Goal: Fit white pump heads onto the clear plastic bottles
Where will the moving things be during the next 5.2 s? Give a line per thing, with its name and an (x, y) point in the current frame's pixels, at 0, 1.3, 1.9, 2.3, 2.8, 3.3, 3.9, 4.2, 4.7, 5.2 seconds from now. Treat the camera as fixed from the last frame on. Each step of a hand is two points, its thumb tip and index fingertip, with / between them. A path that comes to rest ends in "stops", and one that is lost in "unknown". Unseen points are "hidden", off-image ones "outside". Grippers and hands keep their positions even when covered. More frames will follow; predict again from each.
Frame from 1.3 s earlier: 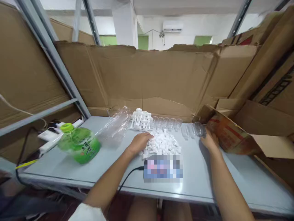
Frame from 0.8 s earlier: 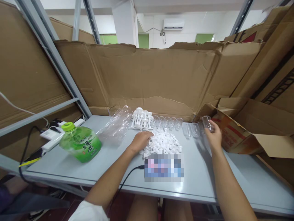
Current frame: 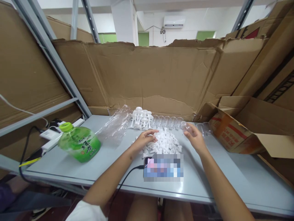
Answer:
clear ribbed plastic bottle: (184, 126) (169, 140) (170, 141) (171, 143) (171, 142) (170, 143) (170, 142) (170, 143) (170, 143) (172, 145)
small white nozzle tip: hidden (157, 137) (157, 137) (159, 140) (158, 139) (157, 140) (157, 138) (157, 142) (158, 140) (158, 144)
left hand: (156, 136)/(158, 132) (160, 140)/(159, 136) (159, 139)/(159, 134) (160, 143)/(162, 139) (160, 142)/(161, 138) (161, 141)/(159, 139) (160, 138)/(159, 139) (160, 144)/(159, 143) (160, 139)/(158, 139) (159, 144)/(157, 147)
right hand: (184, 131)/(185, 123) (170, 146)/(166, 136) (168, 144)/(166, 138) (169, 144)/(166, 139) (168, 145)/(166, 138) (168, 147)/(165, 138) (168, 146)/(166, 136) (169, 149)/(166, 138) (168, 147)/(165, 137) (168, 151)/(165, 140)

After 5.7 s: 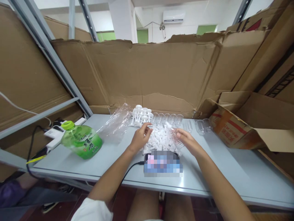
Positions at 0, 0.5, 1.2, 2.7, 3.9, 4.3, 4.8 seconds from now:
clear ribbed plastic bottle: (175, 136) (182, 127) (183, 127) (176, 132) (175, 126) (170, 123) (160, 130)
small white nozzle tip: (169, 126) (187, 117) (187, 117) (191, 131) (189, 119) (166, 108) (149, 125)
white pump head: hidden (143, 117) (148, 113) (162, 133) (165, 130) (173, 135) (171, 136)
left hand: (151, 130)/(152, 126) (147, 122)/(143, 122) (147, 120)/(147, 121) (166, 138)/(165, 129) (169, 135)/(166, 125) (169, 135)/(169, 126) (160, 129)/(156, 123)
right hand: (175, 134)/(171, 132) (184, 126)/(182, 124) (183, 127)/(182, 123) (176, 137)/(178, 127) (175, 133)/(174, 125) (172, 136)/(175, 120) (170, 137)/(168, 130)

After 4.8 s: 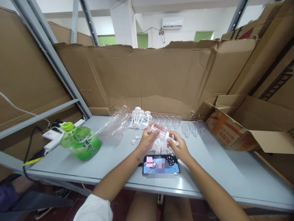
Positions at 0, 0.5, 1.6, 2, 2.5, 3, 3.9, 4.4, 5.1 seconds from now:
clear ribbed plastic bottle: (158, 131) (161, 131) (171, 126) (173, 124) (179, 122) (185, 118) (191, 125) (177, 126) (164, 129)
small white nozzle tip: (148, 127) (148, 125) (160, 121) (164, 116) (172, 114) (179, 108) (173, 117) (162, 121) (152, 124)
white pump head: (170, 138) (173, 135) (182, 130) (182, 130) (187, 129) (190, 126) (206, 130) (190, 131) (175, 132)
clear plastic bag: hidden (116, 123) (118, 116) (148, 123) (154, 122) (164, 132) (147, 113) (150, 115) (156, 122)
left hand: (159, 130)/(155, 125) (149, 124)/(157, 122) (123, 121)/(125, 119) (142, 132)/(144, 131) (152, 139)/(156, 136) (163, 134)/(158, 125) (150, 123)/(146, 113) (151, 126)/(149, 116) (159, 132)/(156, 121)
right hand: (168, 139)/(167, 132) (172, 135)/(170, 131) (184, 127)/(183, 131) (185, 127)/(184, 128) (182, 131)/(188, 130) (187, 130)/(194, 130) (215, 126)/(208, 132) (197, 125)/(192, 130) (180, 134)/(176, 129)

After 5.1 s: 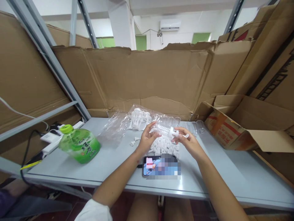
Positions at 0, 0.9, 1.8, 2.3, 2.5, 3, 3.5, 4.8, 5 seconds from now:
clear ribbed plastic bottle: (163, 130) (167, 133) (167, 134) (166, 138) (167, 137) (169, 136) (169, 135) (176, 139) (181, 134)
white pump head: (175, 133) (174, 135) (174, 135) (173, 140) (179, 138) (184, 137) (177, 139) (181, 129) (191, 124)
clear plastic bag: (155, 123) (163, 132) (166, 133) (166, 135) (168, 135) (170, 133) (164, 124) (184, 119) (191, 122)
left hand: (159, 133)/(155, 122) (163, 139)/(165, 127) (161, 135)/(163, 127) (159, 131)/(163, 125) (160, 128)/(163, 124) (168, 125)/(168, 124) (169, 125)/(172, 124) (164, 113)/(168, 109) (159, 115)/(160, 110)
right hand: (179, 134)/(175, 130) (174, 136)/(173, 127) (175, 140)/(170, 131) (178, 142)/(170, 138) (181, 140)/(173, 136) (207, 135)/(177, 134) (183, 147)/(174, 136) (177, 138)/(174, 126) (185, 131)/(178, 125)

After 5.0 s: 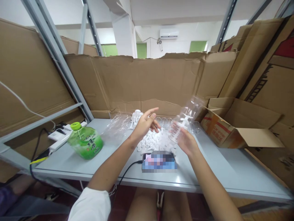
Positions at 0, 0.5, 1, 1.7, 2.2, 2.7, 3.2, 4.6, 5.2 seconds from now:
clear ribbed plastic bottle: (177, 130) (188, 124) (183, 129) (180, 143) (179, 151) (180, 150) (178, 144) (180, 131) (190, 129)
small white nozzle tip: hidden hidden (182, 143) hidden hidden hidden hidden hidden (183, 136)
white pump head: (185, 122) (191, 113) (185, 119) (178, 136) (176, 145) (176, 143) (176, 138) (182, 123) (194, 120)
clear plastic bag: (185, 120) (192, 110) (186, 119) (176, 139) (173, 145) (174, 144) (175, 138) (181, 118) (195, 114)
bunch of small white nozzles: hidden hidden (159, 140) (146, 116) (155, 135) (162, 138) (177, 152) hidden hidden
left hand: (157, 114)/(159, 110) (158, 146)/(162, 140) (161, 141)/(164, 141) (148, 118)/(147, 116) (154, 136)/(159, 134) (158, 138)/(165, 136) (161, 123)/(166, 124) (164, 136)/(165, 136) (166, 150)/(170, 147)
right hand: (180, 127)/(174, 123) (189, 116)/(186, 115) (186, 125)/(182, 120) (180, 143)/(173, 129) (179, 153)/(169, 140) (180, 151)/(170, 138) (178, 145)/(171, 131) (179, 129)/(182, 117) (191, 121)/(194, 114)

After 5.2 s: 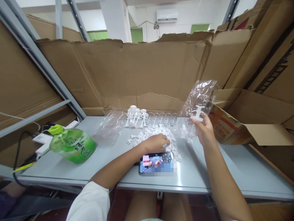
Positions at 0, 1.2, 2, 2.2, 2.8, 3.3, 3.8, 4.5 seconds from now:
clear ribbed plastic bottle: (192, 128) (189, 130) (189, 131) (190, 132) (181, 149) (180, 150) (181, 141) (185, 151)
small white nozzle tip: (184, 135) (181, 137) (182, 137) (184, 142) hidden hidden hidden hidden
white pump head: (197, 117) (192, 118) (192, 119) (190, 121) (178, 141) (177, 142) (179, 133) (183, 137)
clear plastic bag: (198, 110) (191, 113) (190, 114) (186, 116) (176, 141) (175, 142) (174, 129) (186, 146)
bunch of small white nozzles: hidden (159, 143) (161, 136) (154, 125) (151, 121) (154, 129) (180, 151) (189, 171)
left hand: (165, 149)/(169, 147) (156, 146)/(160, 146) (159, 140)/(163, 139) (156, 127)/(160, 125) (152, 122)/(155, 121) (153, 135)/(160, 129) (155, 111)/(158, 110) (181, 136)/(184, 117)
right hand: (193, 118)/(197, 110) (188, 120)/(191, 114) (188, 121)/(191, 114) (186, 124)/(187, 115) (181, 151)/(171, 136) (180, 151)/(171, 137) (179, 142)/(174, 126) (193, 147)/(172, 137)

